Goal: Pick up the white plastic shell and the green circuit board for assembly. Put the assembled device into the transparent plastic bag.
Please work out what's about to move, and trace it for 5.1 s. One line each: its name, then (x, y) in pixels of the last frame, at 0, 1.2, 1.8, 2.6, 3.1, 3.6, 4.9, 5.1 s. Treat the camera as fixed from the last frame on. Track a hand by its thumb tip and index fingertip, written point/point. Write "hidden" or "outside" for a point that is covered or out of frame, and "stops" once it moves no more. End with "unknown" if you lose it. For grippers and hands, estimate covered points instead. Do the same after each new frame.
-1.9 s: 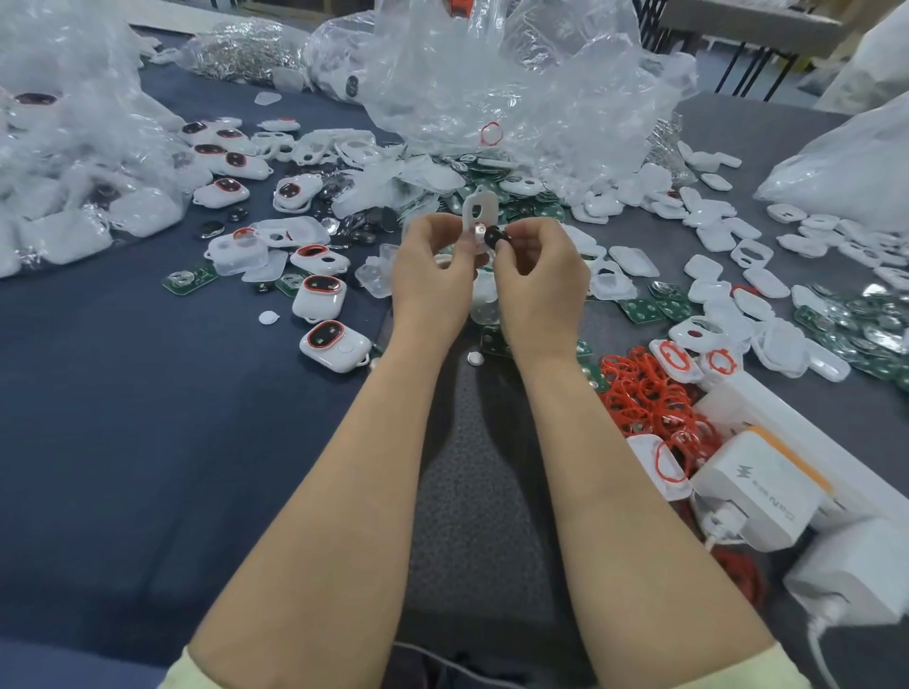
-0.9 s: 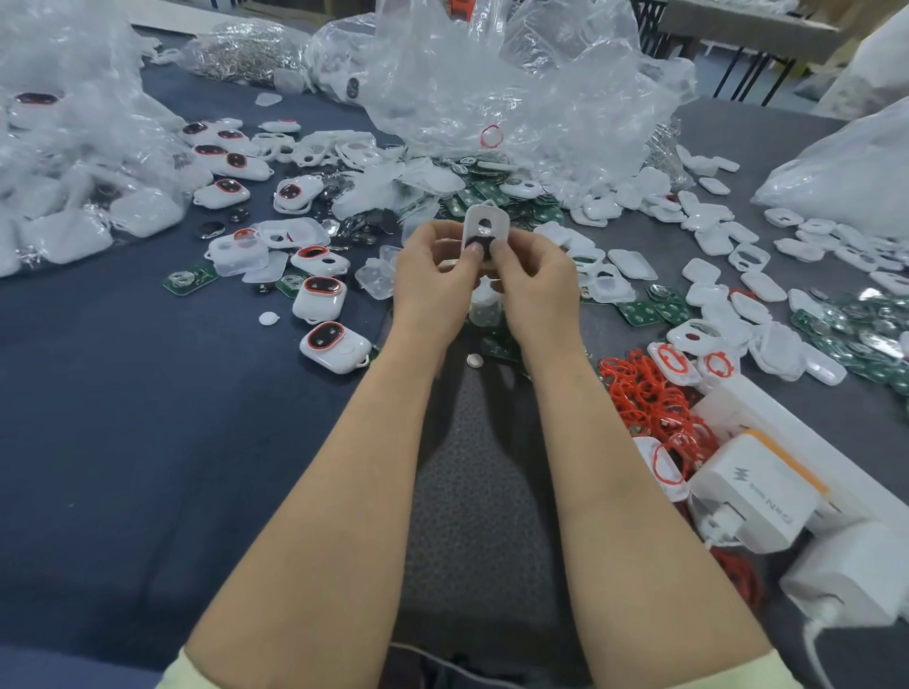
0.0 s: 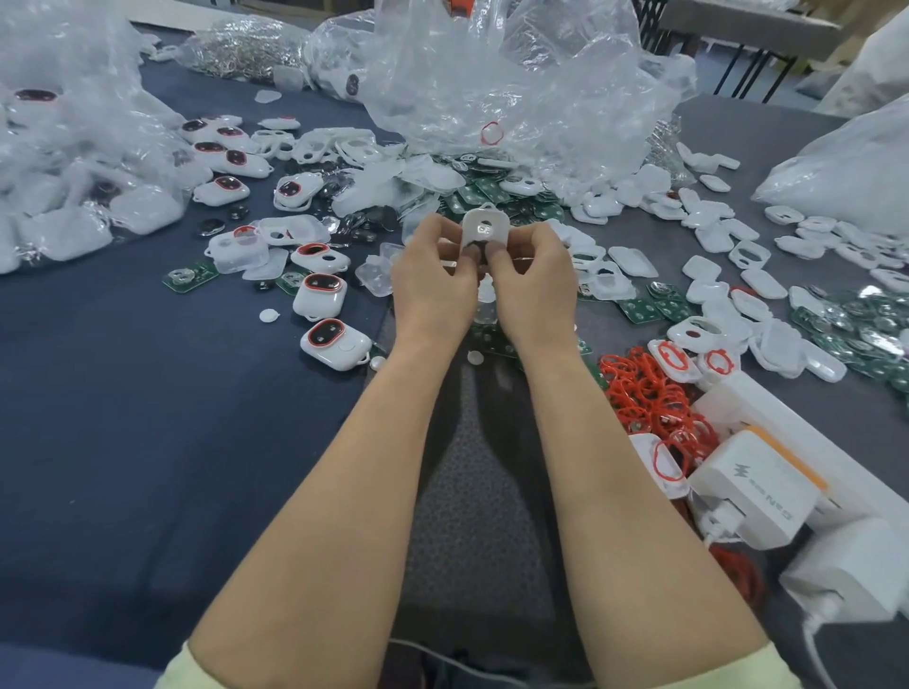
white plastic front shell with red ring: (484, 230) (485, 225) (482, 228) (476, 258) (483, 252) (489, 246) (500, 259) (483, 252)
black oval insert: (480, 250) (485, 221) (484, 216) (486, 239) (496, 236) (495, 234) (502, 250) (480, 247)
left hand: (469, 249)/(468, 245) (473, 240)/(447, 193) (471, 226)/(473, 224) (474, 227)/(482, 247) (481, 227)/(487, 248) (481, 237)/(486, 236) (485, 247)/(489, 235) (470, 230)/(469, 232)
right hand: (491, 238)/(494, 241) (517, 239)/(509, 218) (489, 238)/(486, 235) (481, 246)/(472, 223) (505, 230)/(505, 224) (505, 235)/(511, 234) (508, 239)/(502, 239) (485, 246)/(489, 239)

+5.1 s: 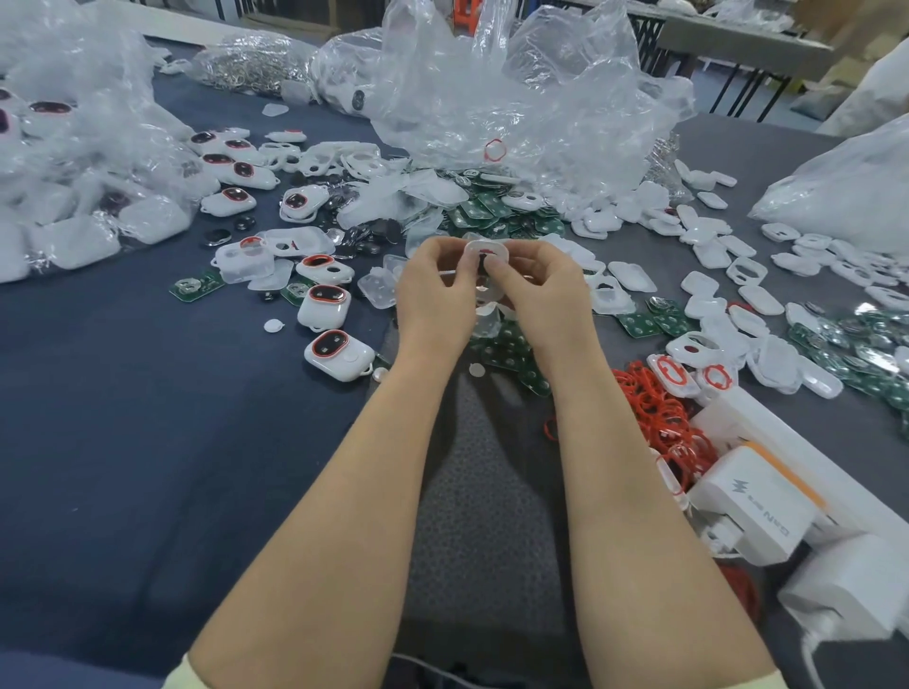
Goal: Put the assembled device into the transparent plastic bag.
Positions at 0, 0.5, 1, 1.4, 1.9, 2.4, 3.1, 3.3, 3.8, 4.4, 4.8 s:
white plastic front shell with red ring: (487, 264) (490, 271) (488, 257) (443, 256) (455, 255) (486, 253) stops
black oval insert: (484, 260) (490, 262) (485, 261) (439, 248) (454, 248) (484, 249) stops
left hand: (474, 243)/(473, 245) (479, 256)/(479, 249) (480, 260)/(480, 254) (429, 253)/(424, 248) (445, 255)/(441, 250) (487, 276)/(488, 248) (483, 266)/(488, 246) (479, 265)/(488, 244) (484, 274)/(489, 251) stops
right hand: (489, 259)/(493, 252) (503, 260)/(497, 253) (502, 257)/(504, 264) (468, 349)/(484, 340) (492, 276)/(485, 278) (492, 263)/(493, 264) (496, 261)/(509, 249) (493, 262)/(499, 254) (495, 265)/(503, 267) stops

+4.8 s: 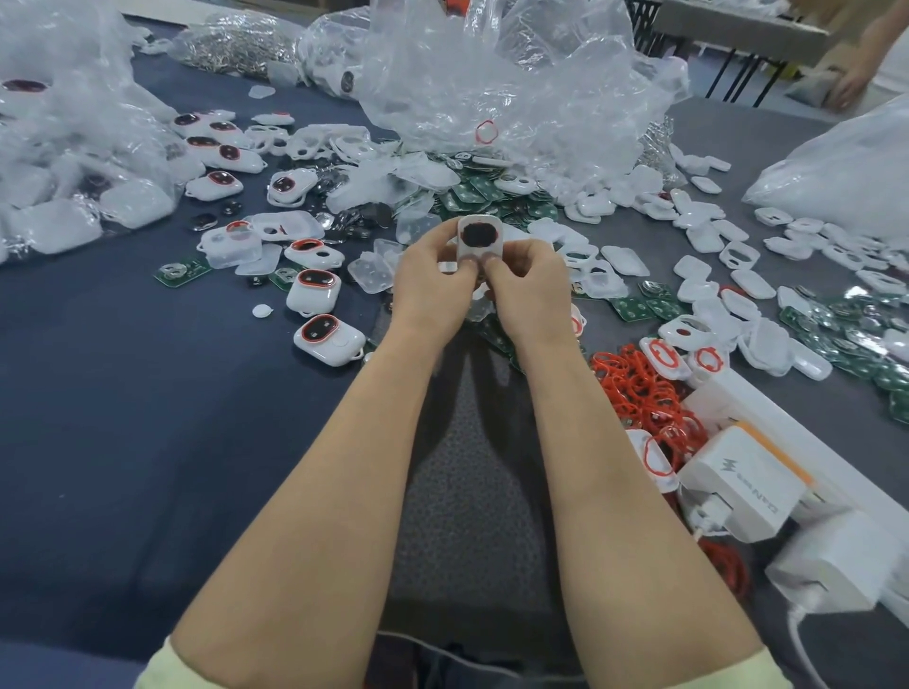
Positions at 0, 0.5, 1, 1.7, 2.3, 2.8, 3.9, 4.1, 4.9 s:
white plastic front shell with red ring: (480, 241) (420, 209) (337, 191) (469, 246) (476, 269) (482, 259) (450, 243) (424, 235) (380, 233)
black oval insert: (480, 234) (416, 201) (326, 184) (458, 240) hidden hidden (451, 231) (422, 225) (374, 226)
translucent plastic liner: (372, 271) hidden hidden (491, 238) (480, 257) (483, 249) (451, 240) (424, 232) (379, 230)
left hand: (471, 263)/(478, 231) (410, 224)/(407, 200) (345, 204)/(327, 188) (460, 247)/(465, 238) (449, 219)/(482, 246) (489, 258)/(495, 247) (447, 243)/(440, 227) (425, 232)/(415, 217) (380, 229)/(374, 214)
right hand: (483, 248)/(490, 252) (464, 226)/(459, 230) (406, 238)/(398, 237) (510, 239)/(525, 210) (506, 236)/(484, 227) (498, 241)/(499, 235) (553, 217)/(545, 217) (562, 268)/(554, 263) (440, 316)/(441, 286)

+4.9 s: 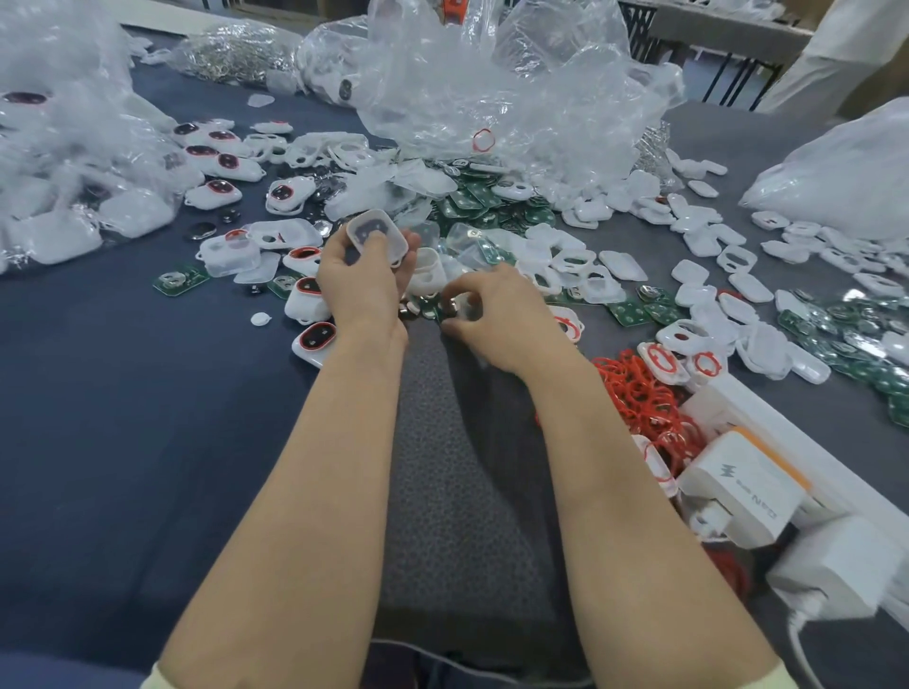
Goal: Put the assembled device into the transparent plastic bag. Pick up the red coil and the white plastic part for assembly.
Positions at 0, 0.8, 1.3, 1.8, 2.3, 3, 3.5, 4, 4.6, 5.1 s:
white plastic front shell with red ring: (378, 240) (435, 232) (480, 258) (481, 245) (470, 242) (459, 254) (475, 270) (479, 280) (480, 277) (481, 271)
black oval insert: (372, 233) (430, 219) (480, 246) (480, 232) (467, 228) (458, 242) hidden hidden hidden hidden
translucent plastic liner: (376, 237) (433, 229) (480, 256) (481, 243) (468, 239) (459, 251) (473, 267) hidden hidden hidden
green circuit board: (438, 305) (519, 258) (513, 257) (516, 251) (505, 243) (518, 249) (498, 246) (483, 272) (482, 268) (481, 264)
left hand: (378, 236)/(372, 221) (428, 223)/(436, 214) (476, 249)/(491, 247) (477, 240)/(493, 233) (463, 238)/(481, 233) (456, 251)/(464, 245) (466, 248)/(484, 251) (461, 249)/(490, 262) (460, 249)/(489, 258) (487, 265)/(494, 249)
right hand: (439, 322)/(439, 292) (527, 234)/(527, 237) (510, 252)/(507, 230) (521, 257)/(513, 252) (503, 255)/(500, 246) (532, 244)/(532, 237) (517, 232)/(518, 226) (494, 249)/(488, 247) (486, 245)/(480, 240) (487, 243)/(487, 249)

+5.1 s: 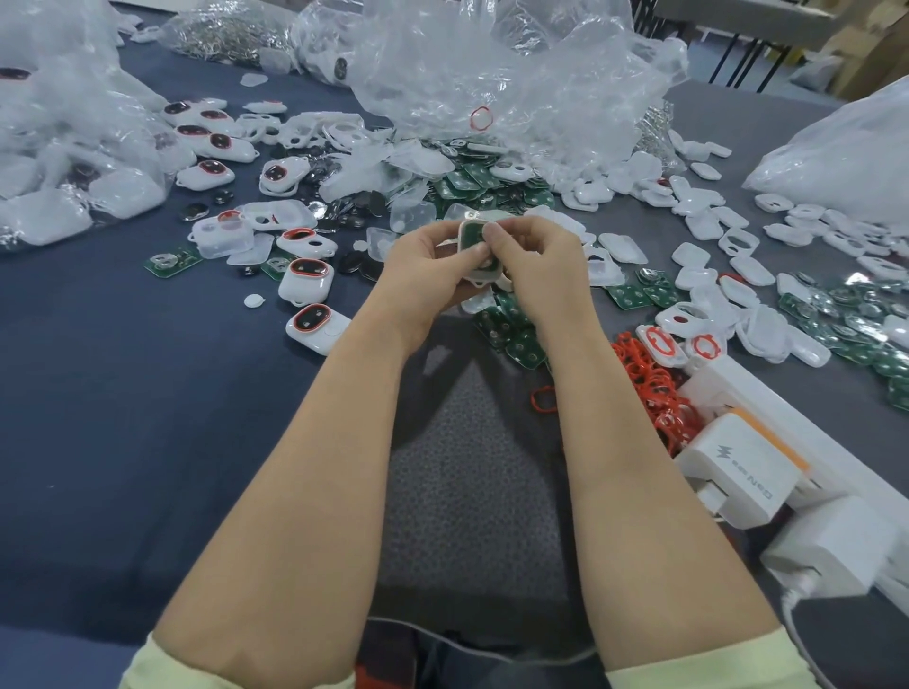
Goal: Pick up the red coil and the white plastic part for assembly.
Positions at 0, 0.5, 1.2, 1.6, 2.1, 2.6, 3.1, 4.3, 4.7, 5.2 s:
white plastic front shell with red ring: (479, 253) (477, 253) (457, 245) (491, 193) (477, 187) (453, 216) (441, 239) (464, 244) stops
green circuit board: (479, 246) (476, 245) (456, 241) (489, 187) (475, 181) (452, 212) (439, 234) (461, 240) stops
white plastic back cover: hidden hidden hidden hidden (511, 224) (519, 188) (487, 229) (490, 224) stops
left hand: (485, 247)/(492, 231) (478, 252)/(489, 226) (458, 244)/(460, 218) (496, 192)/(495, 163) (480, 185)/(474, 163) (456, 218)/(452, 191) (444, 242)/(444, 215) (452, 242)/(462, 216) (468, 243)/(469, 215) (465, 246)/(468, 219)
right hand: (485, 224)/(485, 230) (485, 233)/(490, 240) (573, 236)/(558, 214) (579, 230)/(575, 197) (530, 209)/(524, 221) (551, 172)/(531, 176) (499, 236)/(493, 206) (482, 228)/(482, 232) (479, 230)/(480, 230) (472, 235)/(474, 232)

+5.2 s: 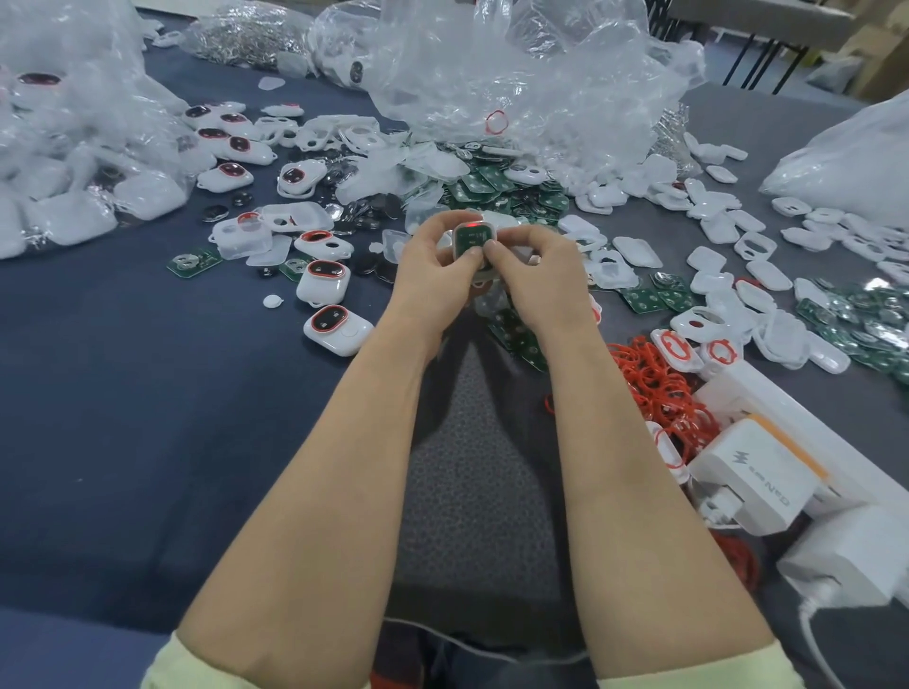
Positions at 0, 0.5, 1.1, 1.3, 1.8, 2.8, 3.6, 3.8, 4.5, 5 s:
white plastic front shell with red ring: (474, 250) (470, 246) (467, 242) (466, 239) (457, 236) stops
green circuit board: (473, 243) (468, 242) (464, 236) (463, 232) (453, 229) stops
white plastic back cover: (504, 227) (519, 229) (515, 239) (499, 243) (491, 238) (512, 222) (509, 220) (508, 219) (497, 215) (523, 213)
left hand: (478, 250)/(481, 223) (471, 251)/(474, 219) (469, 244)/(470, 218) (470, 242)/(470, 214) (463, 238)/(458, 211) (456, 235)/(447, 208) (455, 231)/(450, 209) (465, 237)/(456, 209) (453, 230)/(444, 212) (450, 237)/(444, 212)
right hand: (485, 239)/(487, 236) (526, 232)/(541, 216) (529, 224)/(518, 207) (509, 226)/(505, 217) (487, 232)/(490, 226) (506, 216)/(515, 221) (504, 216)/(514, 221) (502, 217)/(514, 222) (487, 211)/(502, 217) (512, 206)/(531, 211)

